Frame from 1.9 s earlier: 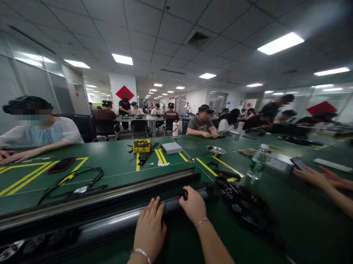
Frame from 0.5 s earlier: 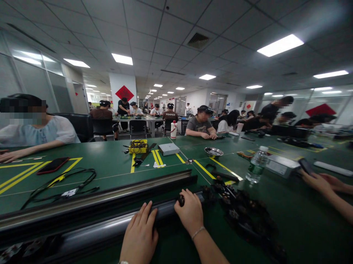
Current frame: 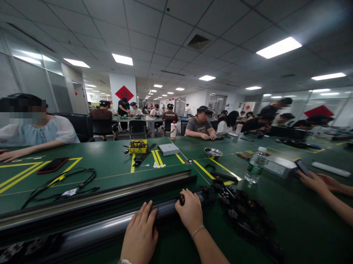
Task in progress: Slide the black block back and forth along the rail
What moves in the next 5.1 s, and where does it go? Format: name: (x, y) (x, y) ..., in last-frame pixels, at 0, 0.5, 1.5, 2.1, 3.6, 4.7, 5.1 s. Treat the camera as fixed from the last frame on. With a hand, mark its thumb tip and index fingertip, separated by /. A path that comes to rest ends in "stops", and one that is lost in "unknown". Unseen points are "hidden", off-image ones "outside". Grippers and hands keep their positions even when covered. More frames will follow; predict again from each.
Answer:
small black slider block: (182, 199) (182, 199) (187, 198) (189, 197) (190, 197) stops
left hand: (149, 228)/(157, 210) (149, 228)/(157, 211) (150, 227)/(157, 211) (149, 228)/(157, 212) (150, 228)/(157, 211) (151, 227)/(156, 217) (151, 228)/(155, 219)
right hand: (181, 202)/(180, 193) (181, 201)/(180, 193) (187, 199)/(185, 191) (188, 200)/(188, 190) (191, 199)/(189, 191) (192, 198)/(190, 190) (193, 198)/(191, 190)

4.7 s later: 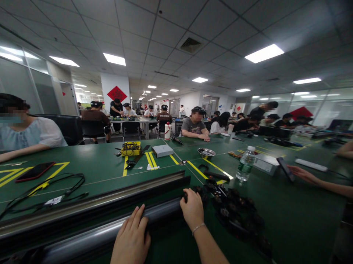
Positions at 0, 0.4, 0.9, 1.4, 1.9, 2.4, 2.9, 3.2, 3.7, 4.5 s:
small black slider block: (185, 197) (186, 196) (188, 197) (192, 195) (195, 194) stops
right hand: (186, 199)/(183, 191) (187, 199)/(185, 190) (188, 198)/(189, 192) (191, 197)/(192, 190) (194, 195)/(195, 189) (196, 195)/(197, 188) (198, 194)/(197, 186) (198, 194)/(195, 186) (200, 193)/(196, 188) (201, 192)/(198, 188)

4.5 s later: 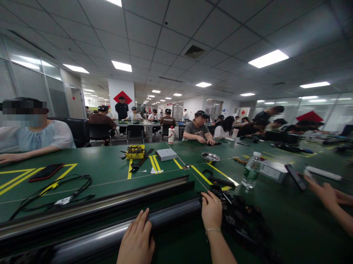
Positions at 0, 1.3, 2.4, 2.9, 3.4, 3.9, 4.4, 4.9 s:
left hand: (147, 238)/(153, 227) (146, 237)/(154, 217) (76, 257)/(70, 236) (76, 253)/(71, 235) (73, 251)/(69, 238) (76, 252)/(64, 239) (75, 252)/(63, 233) outside/(71, 242)
right hand: (205, 198)/(202, 193) (201, 197)/(203, 187) (150, 218)/(152, 206) (148, 219)/(148, 207) (143, 224)/(141, 211) (142, 225)/(141, 212) (142, 225)/(141, 212) (130, 234)/(132, 218)

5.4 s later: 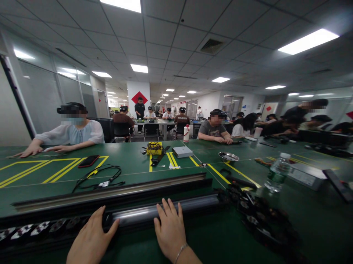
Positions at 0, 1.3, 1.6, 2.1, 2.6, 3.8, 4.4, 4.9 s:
black slider block with silver top: (108, 219) (111, 219) (112, 219) (114, 218) (115, 218) (116, 215) stops
left hand: (102, 233)/(113, 217) (110, 227)/(113, 215) (113, 225)/(114, 213) (113, 226)/(116, 215) (116, 223)/(116, 209) (117, 224)/(113, 209) (119, 225)/(113, 207) (118, 225)/(114, 206)

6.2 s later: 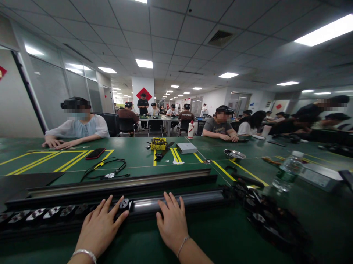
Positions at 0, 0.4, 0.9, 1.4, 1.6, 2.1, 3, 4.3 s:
left hand: (123, 216)/(122, 198) (123, 217)/(123, 198) (124, 217)/(124, 198) (129, 215)/(126, 197) (130, 215)/(126, 197) (131, 218)/(126, 197) (125, 207)/(120, 192) (125, 219)/(128, 209)

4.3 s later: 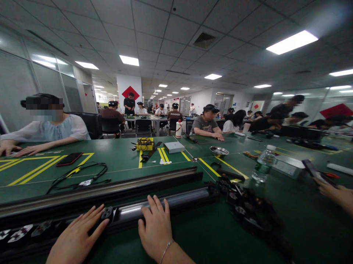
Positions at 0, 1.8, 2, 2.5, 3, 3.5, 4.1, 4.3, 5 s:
black slider block with silver top: (108, 213) (110, 213) (110, 213) (112, 212) (113, 213) (115, 212) (118, 211) stops
left hand: (103, 230)/(108, 218) (106, 228)/(108, 216) (106, 226)/(108, 212) (108, 230)/(110, 210) (110, 231)/(111, 209) (112, 230)/(112, 209) (118, 231)/(115, 208) stops

